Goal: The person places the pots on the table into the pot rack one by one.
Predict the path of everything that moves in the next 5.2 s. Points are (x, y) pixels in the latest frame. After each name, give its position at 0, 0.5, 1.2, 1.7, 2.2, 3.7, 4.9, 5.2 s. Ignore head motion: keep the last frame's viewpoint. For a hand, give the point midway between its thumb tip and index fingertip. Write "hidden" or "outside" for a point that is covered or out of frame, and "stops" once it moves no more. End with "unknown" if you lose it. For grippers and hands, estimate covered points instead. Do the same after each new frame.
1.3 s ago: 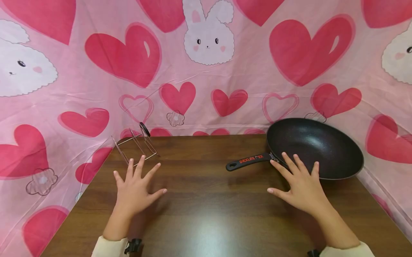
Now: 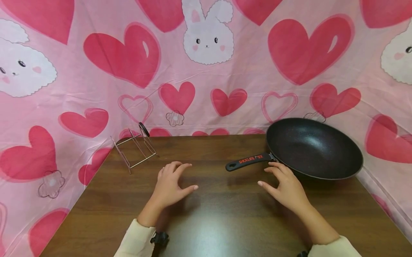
black wok with long handle: (311, 149) (311, 149) (311, 149) (311, 149) (310, 148) (303, 118) (280, 93) (271, 89)
left hand: (194, 178) (208, 177) (227, 171) (240, 164) (246, 167) (254, 198) (240, 178) (238, 180)
right hand: (264, 179) (263, 176) (261, 171) (264, 164) (263, 159) (262, 168) (242, 155) (239, 154)

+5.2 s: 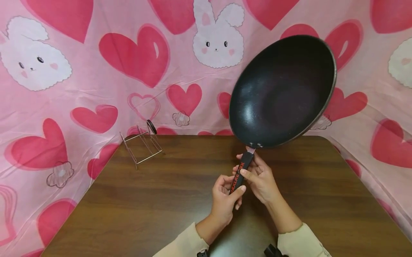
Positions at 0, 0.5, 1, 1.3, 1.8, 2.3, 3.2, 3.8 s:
black wok with long handle: (281, 94) (258, 96) (219, 96) (196, 94) (148, 84) (118, 99) (124, 126) (121, 128)
left hand: (242, 185) (239, 197) (229, 197) (216, 193) (192, 182) (175, 184) (170, 192) (167, 190)
right hand: (244, 159) (237, 164) (217, 167) (203, 166) (174, 158) (153, 162) (150, 171) (158, 171)

